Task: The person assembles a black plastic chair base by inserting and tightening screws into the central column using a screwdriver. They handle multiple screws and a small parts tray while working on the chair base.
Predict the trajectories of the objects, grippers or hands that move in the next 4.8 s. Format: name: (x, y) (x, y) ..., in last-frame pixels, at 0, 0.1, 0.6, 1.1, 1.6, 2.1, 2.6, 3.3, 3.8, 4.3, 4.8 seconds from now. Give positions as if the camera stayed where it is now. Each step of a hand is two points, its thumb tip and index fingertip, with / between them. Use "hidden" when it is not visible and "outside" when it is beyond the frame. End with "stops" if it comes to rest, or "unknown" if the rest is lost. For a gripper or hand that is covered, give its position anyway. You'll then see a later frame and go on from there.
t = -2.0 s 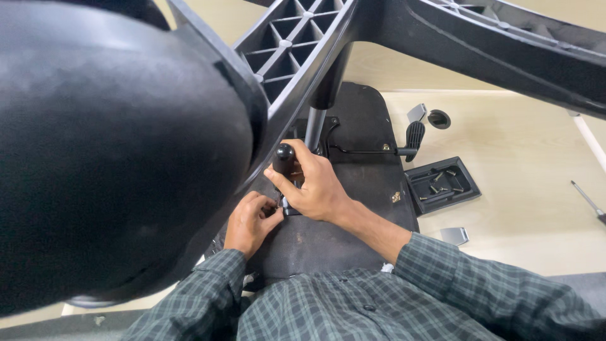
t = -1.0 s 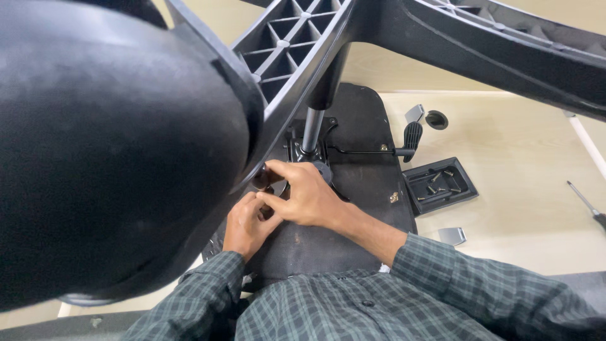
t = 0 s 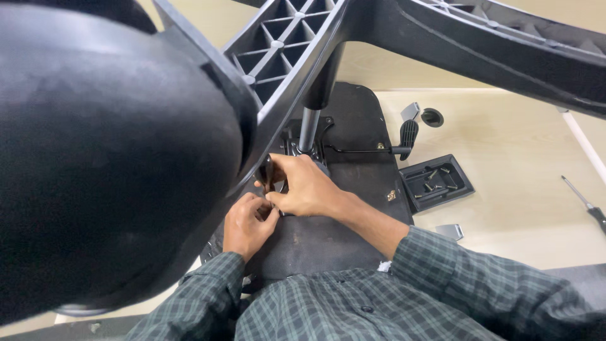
black-handled screwdriver: (266, 175) (269, 173) (276, 172) (278, 167) (272, 171) (263, 176) (267, 179) (265, 174) (261, 179) (258, 179) (267, 173)
right hand: (266, 195)/(264, 181) (266, 193)/(272, 179) (265, 191)/(275, 176) (273, 187)/(281, 173) (269, 192)/(272, 171) (261, 193)/(262, 172) (260, 198)/(280, 181) (263, 191)/(265, 173) (260, 195)/(259, 172) (263, 197)/(259, 180) (261, 194)/(273, 177)

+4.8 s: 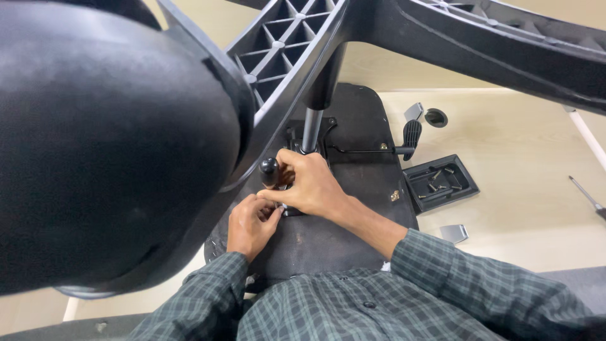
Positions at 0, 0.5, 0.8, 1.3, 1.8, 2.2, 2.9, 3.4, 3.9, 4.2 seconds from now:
black-handled screwdriver: (270, 174) (275, 173) (271, 176) (272, 169) (266, 170) (326, 130) (385, 160) (420, 176) (454, 173) (436, 174)
left hand: (280, 210)/(272, 208) (280, 211)/(271, 209) (280, 210)/(272, 207) (279, 210)/(272, 208) (280, 210)/(273, 206) (281, 206)/(275, 207) (322, 206)/(311, 213) (390, 193)/(387, 189) (430, 193)/(426, 192) (423, 197)/(423, 191)
right hand: (264, 195)/(277, 178) (264, 192)/(278, 180) (264, 197)/(269, 179) (262, 188)/(278, 172) (266, 192)/(276, 175) (315, 138)/(315, 127) (362, 155)/(370, 166) (397, 185)/(411, 186) (438, 184)/(441, 182) (426, 190)/(435, 183)

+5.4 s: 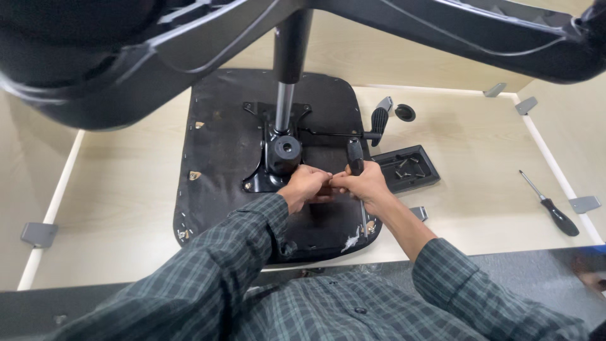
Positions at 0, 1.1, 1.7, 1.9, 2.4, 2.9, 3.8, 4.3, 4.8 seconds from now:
black-handled screwdriver: (357, 169) (274, 175) (323, 164) (332, 148) (367, 103) (405, 84) (370, 147) (361, 162) (350, 168)
black office chair seat with wheeled base: (281, 137) (281, 137) (281, 137) (281, 137) (281, 137) (281, 137) (276, 166) (277, 161) (271, 158)
small metal screw: (330, 180) (256, 184) (269, 145) (274, 131) hidden hidden hidden hidden hidden
left hand: (330, 174)/(337, 180) (257, 181)/(258, 176) (260, 147)/(256, 153) (277, 135)/(278, 131) (322, 127)/(321, 126) (318, 140)/(317, 139) (288, 158)/(285, 151) (287, 168)/(281, 157) (287, 166)/(278, 154)
right hand: (333, 183)/(346, 178) (253, 187)/(265, 185) (303, 163)/(319, 171) (325, 136)/(322, 138) (351, 100)/(358, 86) (482, 59)/(409, 54) (352, 133)/(358, 129) (353, 172)/(365, 175) (341, 181)/(355, 180)

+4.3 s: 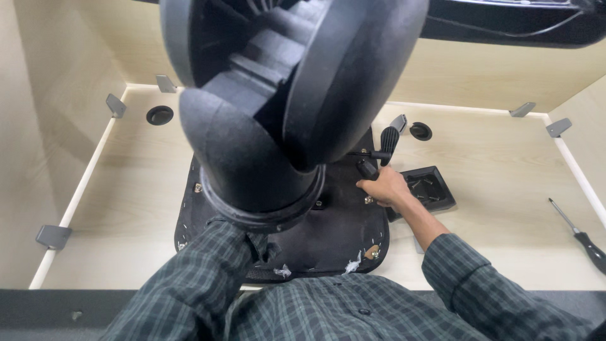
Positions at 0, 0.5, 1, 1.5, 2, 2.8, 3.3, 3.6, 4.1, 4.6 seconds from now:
black-handled screwdriver: (370, 173) (360, 179) (352, 189) (361, 196) (356, 204) (343, 219) (332, 226) (333, 224) (339, 238) (372, 192)
black office chair seat with wheeled base: (287, 170) (282, 168) (277, 159) (277, 158) (280, 161) (283, 163) (275, 165) (275, 163) (278, 172) (276, 180)
left hand: (295, 178)/(290, 167) (296, 176)/(287, 163) (281, 171)/(266, 150) (288, 166)/(251, 164) (280, 171)/(252, 157) (278, 173)/(265, 154) (272, 171)/(260, 150) (270, 170)/(258, 150) (277, 159)/(233, 146) (261, 157)/(231, 152)
right hand: (361, 183)/(374, 186) (350, 191)/(364, 190) (339, 200)/(357, 201) (339, 202)/(353, 207) (330, 211)/(343, 214) (320, 221)/(333, 232) (309, 228)/(318, 239) (309, 224)/(320, 237) (317, 253)/(323, 254) (345, 204)/(351, 215)

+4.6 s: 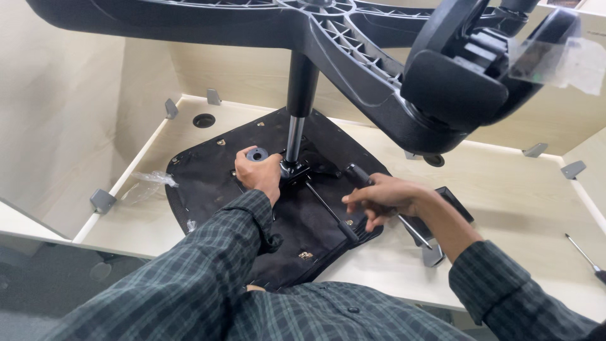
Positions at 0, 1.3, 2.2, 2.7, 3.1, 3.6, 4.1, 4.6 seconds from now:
black-handled screwdriver: (374, 192) (370, 187) (370, 186) (377, 194) (374, 193) (376, 193) (379, 179) (357, 168)
black office chair seat with wheeled base: (289, 173) (274, 153) (287, 151) stops
left hand: (278, 154)/(253, 148) (254, 132)/(244, 114) (274, 127)/(266, 132) (268, 118)/(243, 117) (268, 119)/(247, 116) (270, 110)/(266, 121) (322, 172)/(326, 171) (312, 166)/(309, 163)
right hand: (348, 200)/(354, 213) (354, 191)/(375, 194) (358, 190)/(369, 182) (363, 195)/(365, 196) (363, 197)/(366, 199) (363, 194)/(371, 191) (365, 179)/(374, 178) (340, 170)/(342, 174)

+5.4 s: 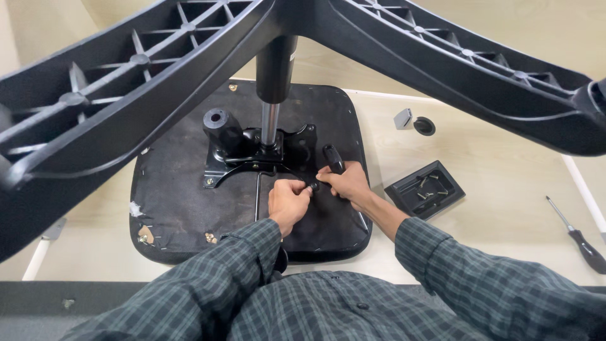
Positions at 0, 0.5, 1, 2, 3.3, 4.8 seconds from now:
black-handled screwdriver: (338, 168) (337, 168) (342, 173) (343, 159) (389, 182) (333, 193)
small black parts tray: (425, 190) (425, 190) (425, 190) (425, 190) (427, 185) (343, 165)
small metal screw: (310, 188) (309, 189) (310, 179) (314, 173) (322, 175) (305, 172)
left hand: (310, 188)/(306, 190) (309, 188)/(308, 189) (309, 178)/(309, 171) (313, 173)/(312, 168) (322, 177)/(321, 172) (303, 171)/(304, 166)
right hand: (319, 177)/(322, 177) (318, 175)/(322, 174) (326, 166)/(330, 168) (325, 164)/(331, 163) (392, 195)/(392, 184) (339, 206)/(331, 195)

